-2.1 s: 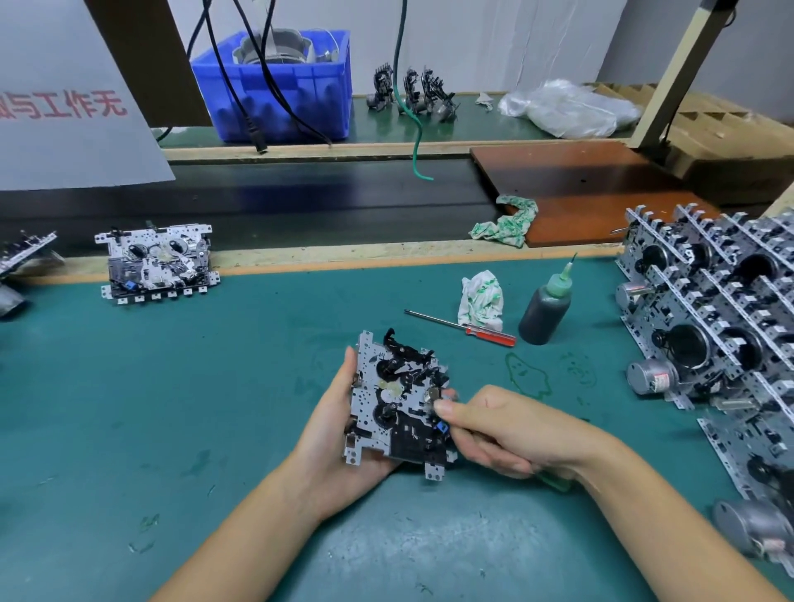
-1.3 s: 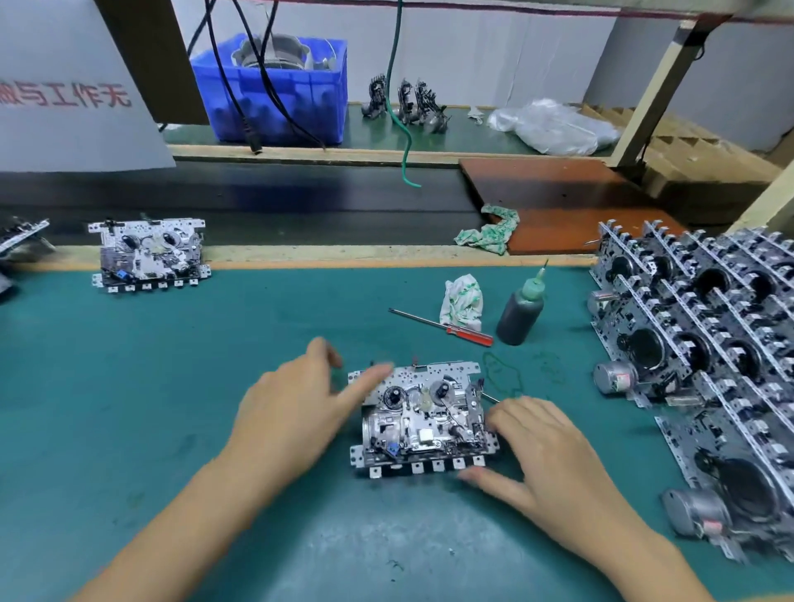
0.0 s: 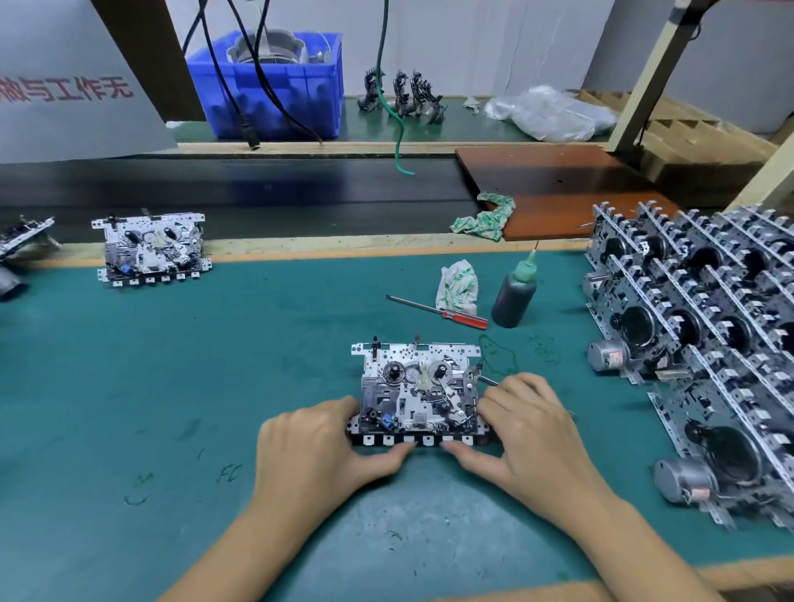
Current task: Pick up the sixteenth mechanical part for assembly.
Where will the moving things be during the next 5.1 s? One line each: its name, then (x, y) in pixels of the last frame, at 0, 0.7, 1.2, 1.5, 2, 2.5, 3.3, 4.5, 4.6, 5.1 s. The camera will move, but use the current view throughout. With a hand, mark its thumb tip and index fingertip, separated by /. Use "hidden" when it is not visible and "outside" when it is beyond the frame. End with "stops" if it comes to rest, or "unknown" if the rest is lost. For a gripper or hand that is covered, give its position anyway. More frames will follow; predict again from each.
metal cassette deck mechanism: (419, 395) (425, 410) (418, 406) (420, 408) (413, 385) (417, 342) (416, 342) (417, 342) (417, 340) (312, 355)
dark oil bottle with green nozzle: (514, 294) (514, 294) (514, 294) (514, 294) (514, 294) (508, 287) (495, 314) (512, 296) (516, 280) (522, 301)
left hand: (409, 445)/(347, 452) (418, 487)/(353, 474) (412, 466)/(358, 470) (419, 488)/(359, 463) (408, 436)/(329, 435) (422, 391)/(370, 400) (422, 390)/(367, 396) (421, 384)/(358, 397) (419, 381)/(346, 392) (320, 384)/(239, 379)
right hand: (447, 429)/(492, 431) (441, 450)/(501, 442) (448, 445)/(494, 441) (444, 452)/(498, 440) (446, 429)/(482, 412) (499, 290)/(511, 283) (483, 283)/(488, 311) (500, 275)/(503, 285) (513, 265)/(524, 272) (501, 294)/(537, 280)

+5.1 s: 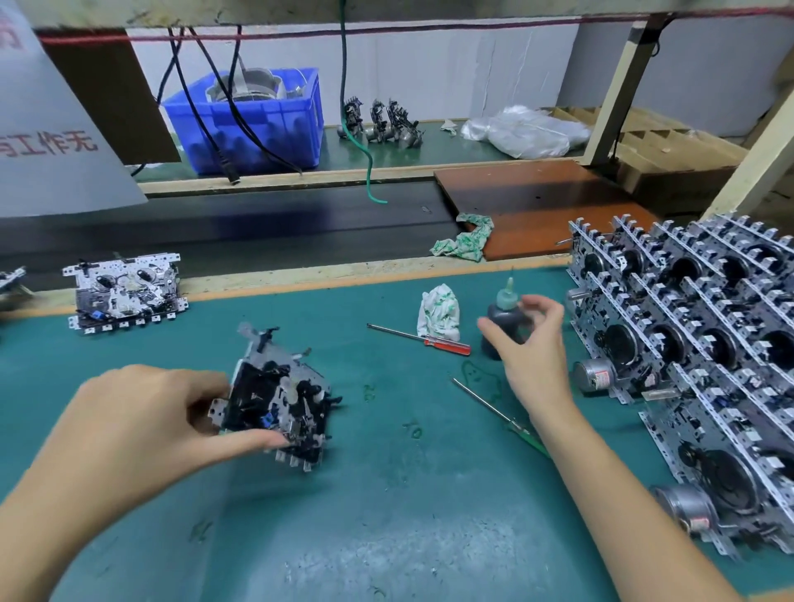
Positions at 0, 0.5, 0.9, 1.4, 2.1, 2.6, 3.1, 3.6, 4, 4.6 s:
metal cassette deck mechanism: (280, 400) (404, 417) (406, 411) (406, 411) (407, 411) (403, 410) (385, 407) (381, 409) (381, 409) (403, 407)
dark oil bottle with green nozzle: (504, 324) (502, 323) (502, 323) (502, 323) (502, 323) (500, 321) (447, 356) (416, 377) (416, 377) (493, 307)
left hand: (284, 434)/(204, 429) (393, 488)/(389, 348) (385, 465)/(376, 365) (393, 472)/(373, 343) (402, 482)/(379, 340) (409, 488)/(365, 336) (407, 480)/(347, 338) (406, 475)/(373, 356) (407, 474)/(373, 358) (407, 479)/(365, 350)
right hand: (482, 318)/(517, 301) (438, 338)/(450, 389) (443, 343)/(454, 381) (442, 347)/(452, 383) (455, 331)/(466, 374) (491, 320)/(504, 314) (443, 315)/(435, 343) (404, 351)/(406, 371) (399, 354)/(405, 366) (471, 306)/(517, 300)

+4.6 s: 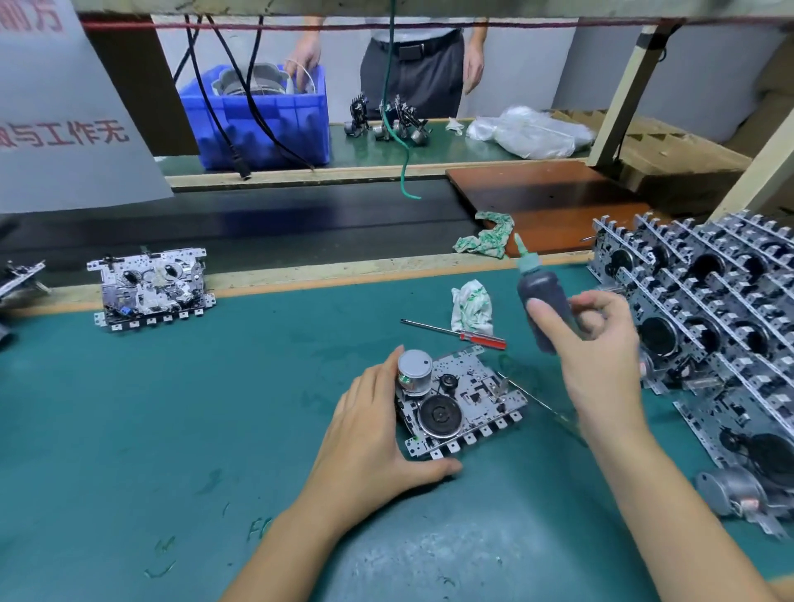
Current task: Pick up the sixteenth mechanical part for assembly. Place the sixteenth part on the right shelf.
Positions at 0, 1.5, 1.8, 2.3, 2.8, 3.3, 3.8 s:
metal cassette deck mechanism: (459, 401) (632, 264) (611, 159) (568, 261) (588, 273) (586, 263) (586, 263)
dark oil bottle with green nozzle: (545, 302) hidden (561, 328) stops
left hand: (467, 471)/(410, 346) (638, 331)/(596, 294) (585, 210)/(559, 195) (560, 293)/(551, 278) (559, 282)/(559, 277) (294, 375)/(294, 382) (148, 331)/(87, 313)
right hand: (525, 300)/(569, 294) (687, 214)/(706, 266) (650, 107)/(651, 134) (580, 212)/(583, 225) (560, 216)/(587, 205) (291, 349)/(307, 335) (203, 307)/(213, 284)

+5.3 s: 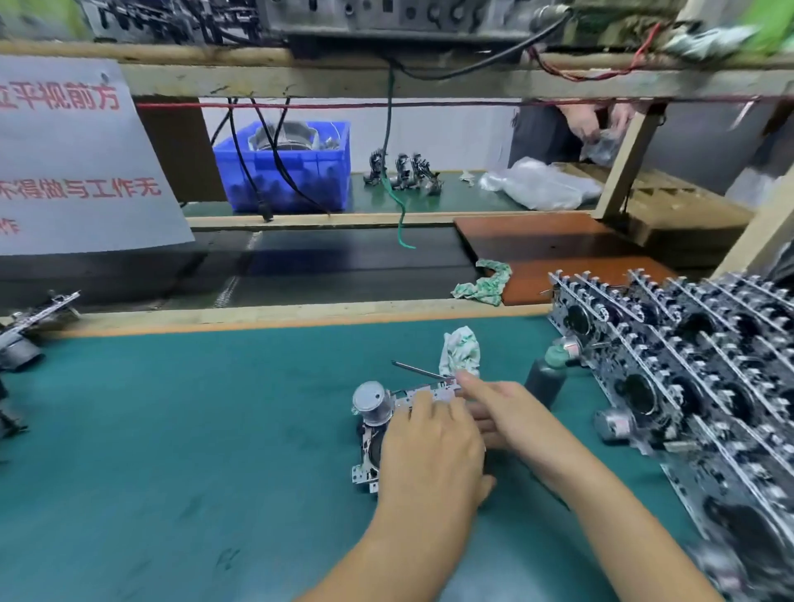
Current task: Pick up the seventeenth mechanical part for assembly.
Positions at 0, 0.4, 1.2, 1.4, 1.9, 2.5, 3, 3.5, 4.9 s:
metal cassette deck mechanism: (403, 428) (421, 442) (423, 441) (425, 442) (426, 443) (416, 451) (443, 410) (376, 443) (383, 453)
green-handled screwdriver: (530, 467) (530, 467) (530, 467) (530, 467) (530, 467) (530, 467) (530, 467) hidden (473, 494)
left hand: (500, 473)/(455, 411) (409, 513)/(405, 370) (409, 492)/(403, 370) (413, 505)/(398, 368) (415, 514)/(395, 366) (410, 500)/(416, 377) (366, 391)/(386, 375) (327, 369)/(414, 390) (356, 382)/(422, 423)
right hand: (447, 377)/(442, 408) (456, 388)/(457, 381) (458, 395)/(458, 387) (461, 394)/(457, 386) (503, 357)/(520, 338) (425, 502)/(417, 369) (442, 450)/(415, 389) (443, 397)/(447, 424) (416, 450)/(435, 503)

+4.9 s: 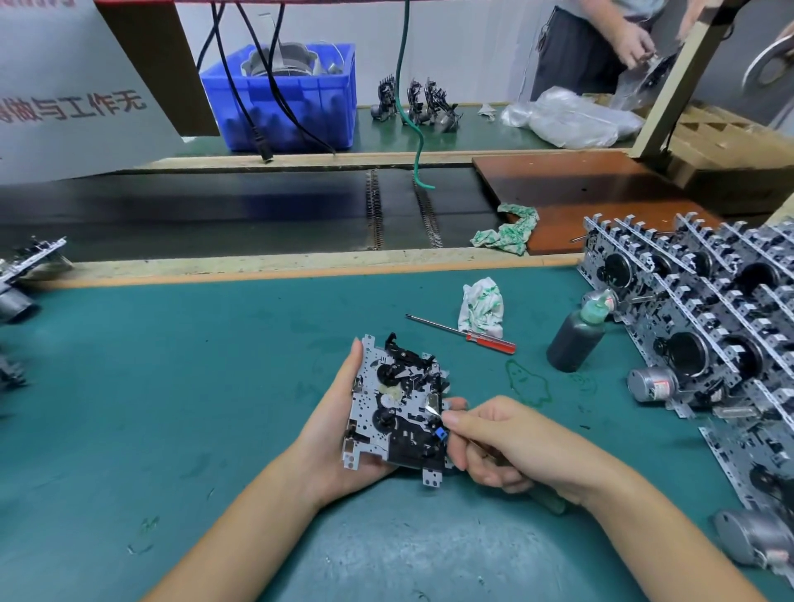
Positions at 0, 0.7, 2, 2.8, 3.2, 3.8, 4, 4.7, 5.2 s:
metal cassette deck mechanism: (397, 408) (397, 410) (395, 390) (436, 450) (436, 453) (438, 456) (438, 462) stops
green-handled screwdriver: (499, 459) (507, 471) (534, 416) (543, 453) stops
left hand: (370, 338)/(440, 381) (367, 341)/(436, 380) (329, 330)/(427, 370) (358, 340)/(400, 412) (460, 544)/(363, 519) (413, 526)/(343, 529) (412, 530)/(339, 526) (438, 521)/(352, 536) (445, 562)/(353, 535)
right hand: (436, 411)/(457, 468) (437, 414)/(476, 472) (489, 362)/(491, 394) (481, 503)/(517, 462) (476, 491)/(520, 473) (472, 508)/(520, 489) (467, 527)/(521, 504) (473, 527)/(518, 495) (471, 519)/(523, 491)

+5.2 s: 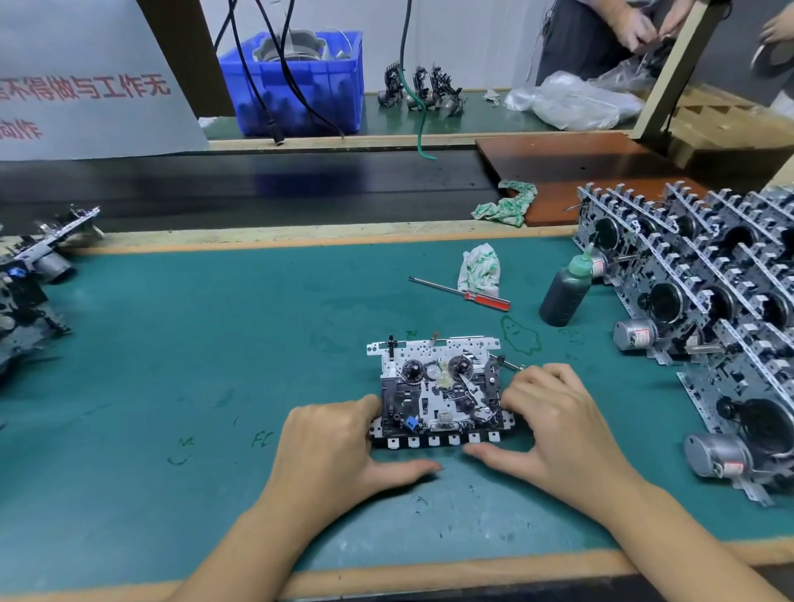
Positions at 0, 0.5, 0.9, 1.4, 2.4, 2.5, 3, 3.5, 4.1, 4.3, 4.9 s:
metal cassette deck mechanism: (439, 392) (439, 400) (440, 398) (440, 397) (439, 396) (438, 396) (437, 391) (439, 309) stops
dark oil bottle with green nozzle: (566, 292) (566, 292) (566, 292) (566, 292) (566, 292) (566, 292) (566, 292) (568, 291) (557, 292) (545, 303) (535, 306)
left hand: (440, 468)/(361, 449) (437, 455)/(363, 460) (420, 468)/(355, 454) (420, 462)/(357, 454) (439, 458)/(362, 457) (437, 457)/(360, 455) (436, 456)/(359, 451) (451, 355)/(407, 341) stops
right hand: (464, 439)/(512, 422) (461, 442)/(513, 427) (472, 441)/(511, 431) (469, 444)/(515, 432) (470, 439)/(514, 425) (471, 437)/(512, 422) (474, 435)/(499, 417) (544, 299)/(588, 273) (560, 279)/(548, 277) (525, 278)/(545, 294) (531, 286)/(538, 304)

